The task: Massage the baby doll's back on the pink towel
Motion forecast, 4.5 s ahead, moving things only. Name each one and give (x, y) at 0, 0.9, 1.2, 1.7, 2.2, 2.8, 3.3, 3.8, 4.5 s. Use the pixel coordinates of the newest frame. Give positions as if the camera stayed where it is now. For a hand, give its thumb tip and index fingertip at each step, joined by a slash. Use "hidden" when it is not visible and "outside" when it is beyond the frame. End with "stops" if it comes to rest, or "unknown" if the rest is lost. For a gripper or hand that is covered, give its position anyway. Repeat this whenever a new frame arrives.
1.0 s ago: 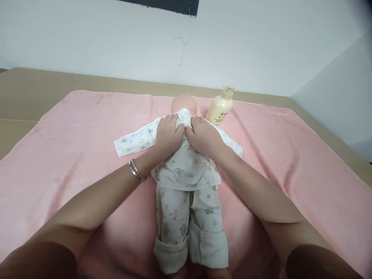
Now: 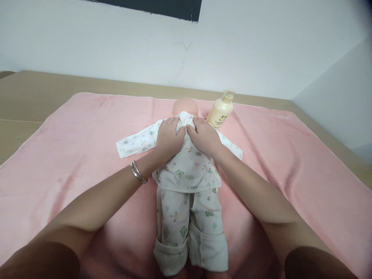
left hand: (182, 127)/(182, 125) (182, 130)/(181, 133) (183, 129)/(182, 129) (181, 125)/(180, 131) (181, 130)/(180, 135) (181, 129)/(178, 129) (183, 129)/(180, 130) (181, 124)/(179, 128) (181, 125)/(178, 123)
right hand: (188, 124)/(189, 127) (189, 127)/(191, 129) (188, 124)/(190, 128) (188, 127)/(189, 128) (187, 127)/(190, 127) (187, 126)/(193, 121) (188, 123)/(192, 127) (186, 123)/(192, 125) (189, 125)/(192, 109)

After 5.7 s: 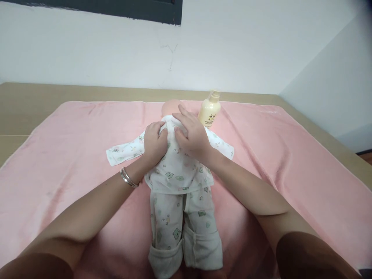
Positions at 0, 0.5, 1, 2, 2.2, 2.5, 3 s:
yellow lotion pump bottle: (210, 110) (210, 110) (210, 110) hidden hidden hidden (203, 119)
left hand: (163, 130)/(167, 125) (165, 128)/(169, 123) (170, 96)/(179, 105) (193, 72)/(200, 82) (184, 80)/(190, 83) (149, 66)/(169, 70) (58, 46)/(106, 39)
right hand: (177, 129)/(169, 117) (171, 133)/(169, 124) (221, 88)/(214, 63) (207, 85)/(199, 90) (208, 84)/(200, 91) (208, 91)/(201, 88) (213, 95)/(207, 89)

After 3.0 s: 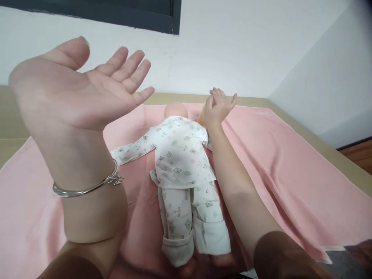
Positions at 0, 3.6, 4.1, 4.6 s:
yellow lotion pump bottle: (203, 119) (208, 112) stops
left hand: (85, 52)/(127, 48) (151, 65)/(195, 50) unknown
right hand: (212, 97)/(206, 92) (200, 103)/(163, 62) unknown

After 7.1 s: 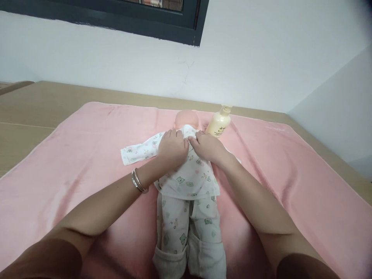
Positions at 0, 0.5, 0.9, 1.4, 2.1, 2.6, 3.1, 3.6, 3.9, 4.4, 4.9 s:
baby doll in white pajamas: (188, 192) (188, 192) (187, 192) (187, 192) (188, 191) (189, 191) (189, 191) (189, 190) (190, 189) (189, 189) (195, 187)
left hand: (185, 139)/(181, 138) (184, 139)/(183, 137) (185, 138)/(183, 134) (185, 140)/(183, 138) (183, 135)/(181, 139) (181, 136)/(183, 140) (182, 136)/(185, 131) (178, 137)/(182, 131) (179, 136)/(183, 133) (178, 134)/(183, 132) (188, 121)/(188, 121)
right hand: (190, 136)/(194, 141) (192, 141)/(196, 147) (191, 136)/(192, 132) (191, 142)/(195, 133) (190, 142)/(191, 144) (189, 142)/(187, 134) (192, 137)/(186, 132) (189, 138)/(184, 128) (191, 135)/(184, 121) (182, 141)/(177, 131) (209, 130)/(196, 113)

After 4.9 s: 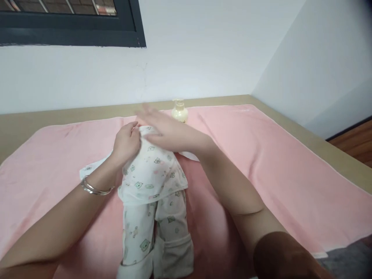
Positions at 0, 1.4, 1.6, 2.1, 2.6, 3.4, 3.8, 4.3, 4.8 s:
baby doll in white pajamas: (155, 192) (146, 201) stops
yellow lotion pump bottle: (180, 112) hidden hidden (174, 126) (173, 128) (107, 138) stops
left hand: (140, 127)/(144, 126) (80, 90)/(119, 83) (51, 98)/(92, 78) (42, 101)/(82, 90) (91, 116)/(118, 111) (80, 114)/(114, 105) (88, 114)/(116, 97) (55, 113)/(110, 103) (67, 117)/(111, 102)
right hand: (150, 133)/(135, 119) (170, 117)/(169, 102) (170, 117)/(170, 106) (172, 118)/(170, 107) (168, 116)/(171, 99) (27, 174)/(70, 119) (83, 138)/(112, 102) unknown

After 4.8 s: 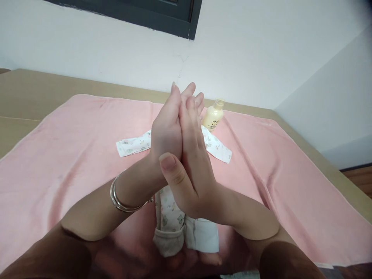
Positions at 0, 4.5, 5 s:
left hand: (172, 89)/(194, 85) outside outside

